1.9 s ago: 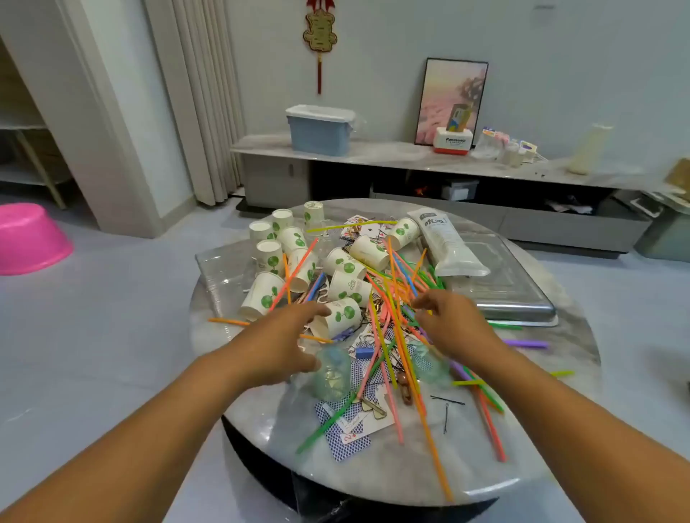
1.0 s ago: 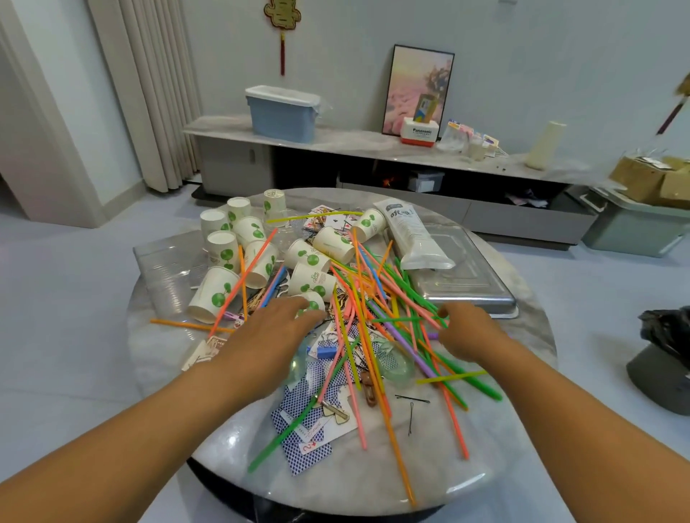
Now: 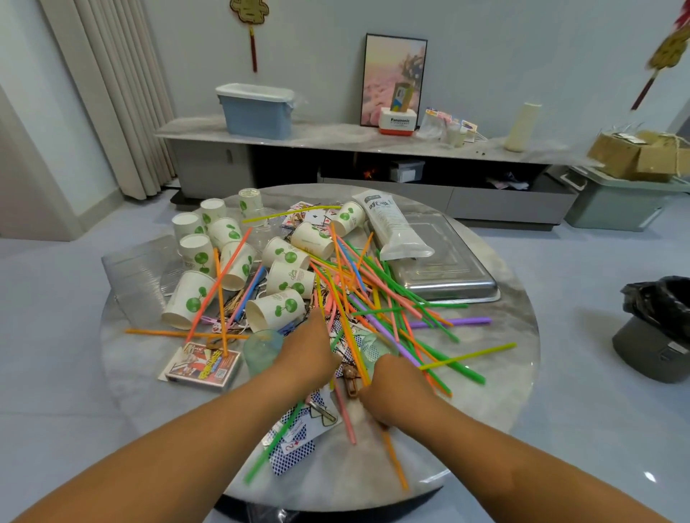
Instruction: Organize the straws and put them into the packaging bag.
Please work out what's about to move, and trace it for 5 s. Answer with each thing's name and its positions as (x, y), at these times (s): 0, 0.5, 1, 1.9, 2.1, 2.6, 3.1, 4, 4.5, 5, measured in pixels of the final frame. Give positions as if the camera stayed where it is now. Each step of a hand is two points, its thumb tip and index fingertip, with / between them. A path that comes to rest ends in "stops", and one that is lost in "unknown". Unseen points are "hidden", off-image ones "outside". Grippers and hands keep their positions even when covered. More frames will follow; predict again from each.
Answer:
large bunch of colorful straws: (343, 324) (340, 330) (340, 326) (328, 336) (323, 335) (356, 309) (315, 228) (317, 263) (313, 283) (336, 301)
left hand: (338, 358)/(323, 310) (339, 334)/(312, 308) (345, 343)/(320, 314) (334, 320)/(342, 324) (329, 307)/(337, 310) (366, 290)/(374, 295) (332, 228)/(335, 224) (332, 270)/(330, 285) (328, 300)/(316, 300) (353, 305)/(359, 309)
right hand: (368, 387)/(381, 388) (339, 375)/(360, 394) (350, 383)/(359, 377) (355, 336)/(347, 342) (351, 341)/(338, 367) (384, 305)/(343, 352) (392, 319)/(350, 348) (371, 374)/(392, 379) (365, 349)/(371, 359) (428, 334)/(413, 338)

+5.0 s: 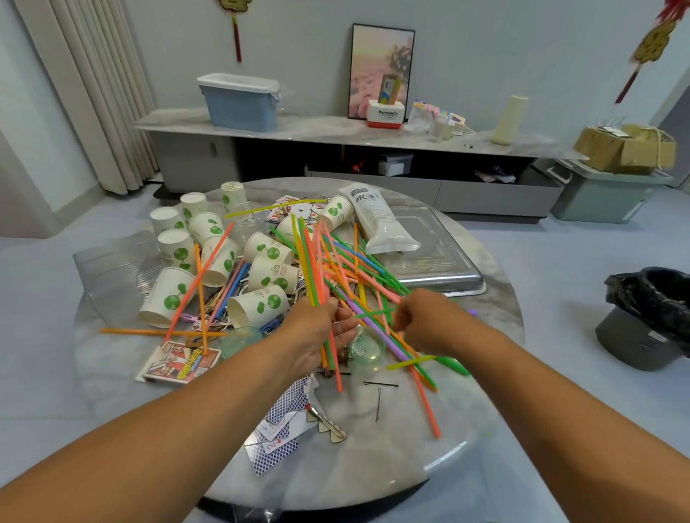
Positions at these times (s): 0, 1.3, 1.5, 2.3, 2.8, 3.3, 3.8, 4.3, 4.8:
large bunch of colorful straws: (317, 297) (311, 294) (308, 289) (305, 280) (337, 267) (331, 242) (270, 184) (252, 183) (295, 176)
left hand: (337, 300)/(343, 305) (327, 302)/(328, 304) (324, 300)/(328, 296) (319, 287)/(326, 290) (327, 262)/(343, 274) (339, 228)/(354, 247) (319, 207)/(323, 211) (302, 188)/(295, 195) (345, 221)/(334, 213)
right hand: (413, 329)/(398, 333) (356, 256)/(359, 250) (322, 269)/(353, 256) (346, 267)/(359, 269) (347, 270)/(345, 274) (325, 243)/(332, 256) (332, 221)/(319, 217) (377, 266)/(348, 265) (367, 242)/(329, 244)

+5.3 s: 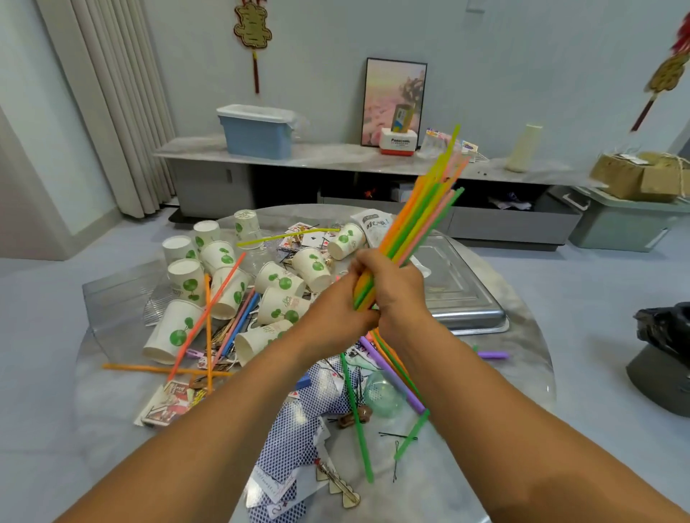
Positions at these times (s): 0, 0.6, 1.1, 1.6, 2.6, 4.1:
white plastic straw packaging bag: (376, 228) (376, 228) (376, 228) (418, 238) (399, 254) (192, 350)
large bunch of colorful straws: (408, 226) (396, 207) (451, 212) (455, 247) (421, 203) (348, 230)
left hand: (383, 313)/(387, 281) (294, 268)/(355, 270) (387, 268)/(369, 257) (386, 280)/(388, 276) (328, 293)/(325, 240) (312, 378)/(297, 235)
right hand: (356, 259)/(361, 263) (326, 253)/(337, 260) (415, 247)/(424, 248) (433, 276)/(440, 276) (384, 249)/(396, 258) (308, 290)/(317, 292)

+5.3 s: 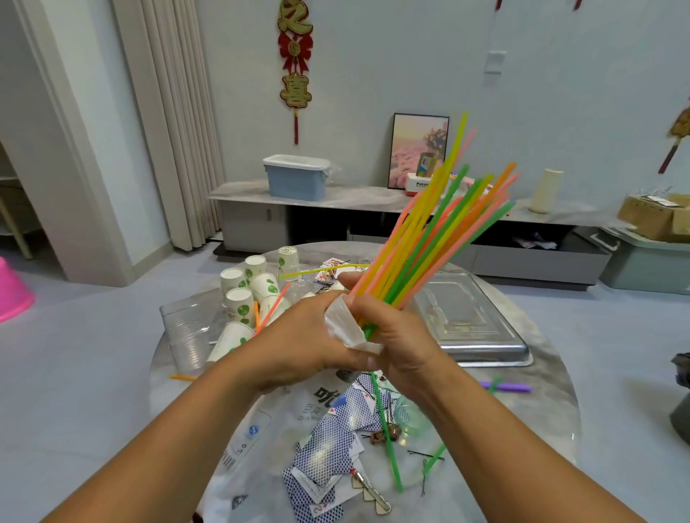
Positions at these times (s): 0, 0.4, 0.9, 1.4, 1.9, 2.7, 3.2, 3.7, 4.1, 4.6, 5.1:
white plastic straw packaging bag: (289, 415) (289, 418) (288, 418) (327, 359) (212, 372) (222, 360) (216, 356) (321, 319) (281, 397) (279, 425) (231, 424)
large bunch of colorful straws: (415, 248) (391, 265) (360, 321) (343, 357) (337, 355) (345, 339) (337, 330) (332, 313) (350, 322) (351, 369) (231, 427)
medium bunch of colorful straws: (435, 406) (435, 406) (435, 406) (435, 406) (435, 406) (425, 385) (403, 345) (410, 296) (408, 300) (410, 304) (404, 317)
left hand: (378, 361)/(376, 312) (374, 365)/(372, 320) (377, 363)/(378, 310) (323, 383)/(346, 306) (314, 368)/(344, 305) (318, 346)/(346, 289) (310, 340)/(334, 280) (308, 331)/(324, 267) (340, 353)/(344, 284) (348, 414)/(362, 344) (280, 417)/(296, 368)
right hand: (343, 303)/(338, 284) (346, 319)/(335, 278) (349, 270)/(322, 272) (485, 398)/(455, 386) (462, 375)/(453, 374) (407, 386)/(428, 370) (410, 359)/(417, 355) (405, 309)/(413, 312) (380, 267)/(389, 280) (404, 258)/(409, 275) (415, 281)/(412, 297)

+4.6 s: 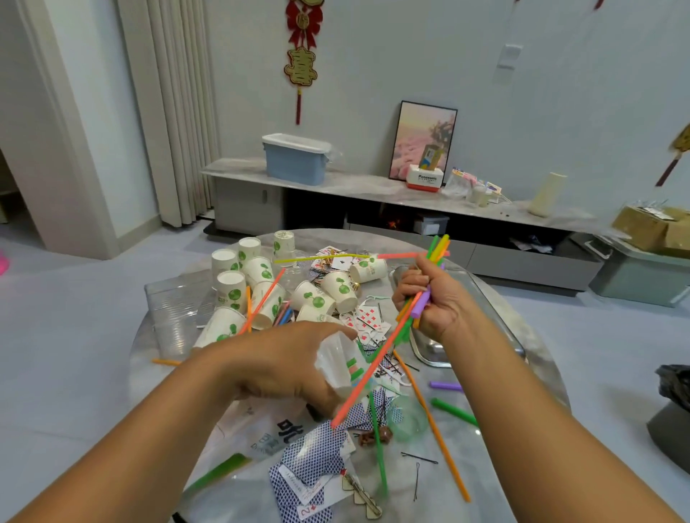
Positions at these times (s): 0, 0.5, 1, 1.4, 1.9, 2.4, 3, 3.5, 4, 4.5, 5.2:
white plastic straw packaging bag: (272, 426) (219, 422) (249, 422) (270, 428) (293, 402) (294, 403) (286, 406) (278, 405) (281, 405) (286, 403) (265, 400)
large bunch of colorful straws: (353, 369) (219, 425) (246, 429) (263, 436) hidden hidden hidden hidden hidden hidden hidden
medium bunch of colorful straws: (415, 302) (406, 314) (400, 297) (386, 291) (376, 294) (381, 301) hidden hidden hidden hidden hidden
small bunch of green, purple and orange straws: hidden hidden hidden hidden hidden hidden hidden (463, 403) (452, 386) (427, 373) (363, 372)
left hand: (349, 418)/(364, 341) (273, 417)/(292, 363) (318, 397)/(307, 335) (344, 378)/(322, 321) (346, 367)/(339, 311) (356, 366)/(346, 309) (356, 369)/(339, 298) (345, 365)/(323, 295) (349, 365)/(328, 295) (345, 364)/(323, 294) (333, 358)/(311, 292)
right hand: (412, 252)/(417, 271) (420, 277)/(416, 294) (404, 269)/(394, 287) (369, 276)/(352, 291) (327, 306)/(320, 315) (345, 296)/(324, 300) (344, 288)/(332, 286) (452, 377)/(438, 355) (469, 412)/(461, 386) (426, 397)/(435, 396) (359, 384)/(370, 378)

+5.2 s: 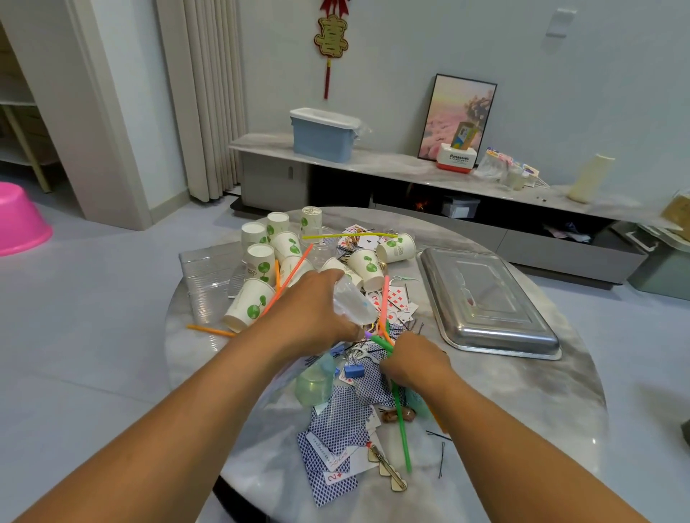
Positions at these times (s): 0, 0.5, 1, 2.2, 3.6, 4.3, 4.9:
white plastic straw packaging bag: (296, 369) (295, 344) (339, 283) (289, 378) (297, 382) stops
large bunch of colorful straws: hidden hidden hidden (300, 367) (305, 379) stops
small bunch of green, purple and orange straws: (390, 350) (418, 333) (403, 329) (451, 258) (494, 218) (484, 232) (472, 232)
left hand: (365, 333)/(343, 267) (355, 311)/(338, 248) (342, 315)/(341, 253) (400, 319)/(385, 246) (412, 331)/(395, 249) stops
right hand: (385, 362)/(396, 357) (402, 302)/(407, 318) (382, 319)/(389, 322) (392, 224)/(405, 232) (520, 162)/(500, 199) (515, 179)/(486, 181) (486, 184)/(460, 197)

